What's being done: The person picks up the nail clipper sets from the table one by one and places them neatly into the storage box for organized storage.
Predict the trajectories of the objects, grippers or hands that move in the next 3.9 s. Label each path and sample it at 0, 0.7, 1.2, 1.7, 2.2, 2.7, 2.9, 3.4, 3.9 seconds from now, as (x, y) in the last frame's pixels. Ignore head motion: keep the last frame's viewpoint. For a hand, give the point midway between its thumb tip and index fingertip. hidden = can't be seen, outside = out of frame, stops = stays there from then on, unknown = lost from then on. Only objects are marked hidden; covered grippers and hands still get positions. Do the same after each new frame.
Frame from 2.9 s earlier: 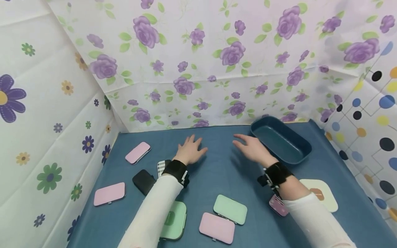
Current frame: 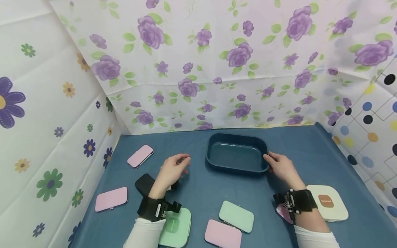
dark teal storage box: (237, 154) (230, 158) (224, 161) stops
left hand: (189, 156) (186, 164) (189, 169) (191, 171) stops
right hand: (262, 152) (254, 154) (249, 156) (248, 156) (251, 155) (282, 160) (303, 165) unknown

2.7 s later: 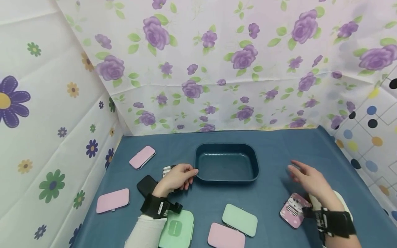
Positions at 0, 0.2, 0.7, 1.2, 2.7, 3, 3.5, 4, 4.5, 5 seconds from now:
cream square nail clipper case with brown label: (330, 207) (330, 207) (330, 207) (330, 206) (330, 208) (331, 208) (331, 208) (335, 209) (336, 205) (331, 194)
right hand: (285, 163) (307, 168) unknown

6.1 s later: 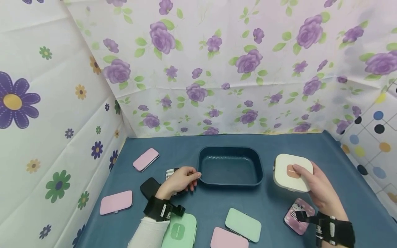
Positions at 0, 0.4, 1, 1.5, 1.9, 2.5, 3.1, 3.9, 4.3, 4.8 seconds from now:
cream square nail clipper case with brown label: (293, 172) (280, 166) (254, 164) (244, 165) (239, 166) (229, 168) (223, 170) (215, 171) stops
right hand: (290, 162) (278, 156) (253, 152) (246, 152) (242, 153) (230, 156) (225, 159) (218, 163) stops

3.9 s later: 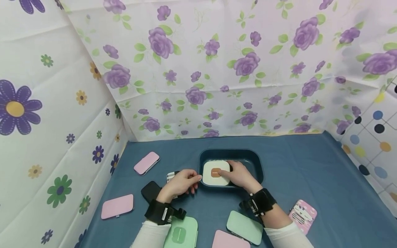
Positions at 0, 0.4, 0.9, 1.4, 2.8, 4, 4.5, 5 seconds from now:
left hand: (197, 178) (198, 178) (198, 178) (198, 178) (197, 178) (198, 178) (198, 178) (184, 183)
right hand: (219, 165) (218, 165) (218, 165) (219, 166) (228, 158) (259, 179) stops

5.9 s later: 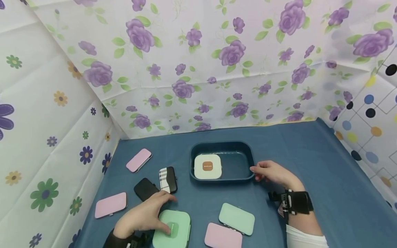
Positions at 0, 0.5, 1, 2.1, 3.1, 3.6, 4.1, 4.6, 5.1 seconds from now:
mint green square nail clipper case: (172, 229) (172, 229) (172, 229) (172, 230) (171, 231) (174, 229) (174, 224) (181, 213) (186, 189)
left hand: (174, 213) (178, 217) (179, 221) (177, 221) (175, 225) (179, 221) (181, 213) (181, 200) (181, 177)

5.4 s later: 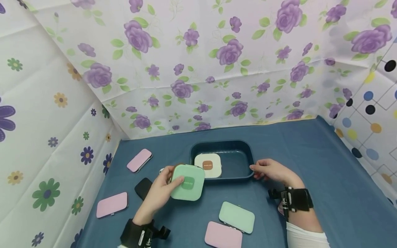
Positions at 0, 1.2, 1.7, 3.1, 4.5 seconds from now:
mint green square nail clipper case: (188, 183) (210, 152) (218, 153) (227, 159) (237, 163)
left hand: (181, 171) (198, 146) (206, 146) (214, 149) (224, 158)

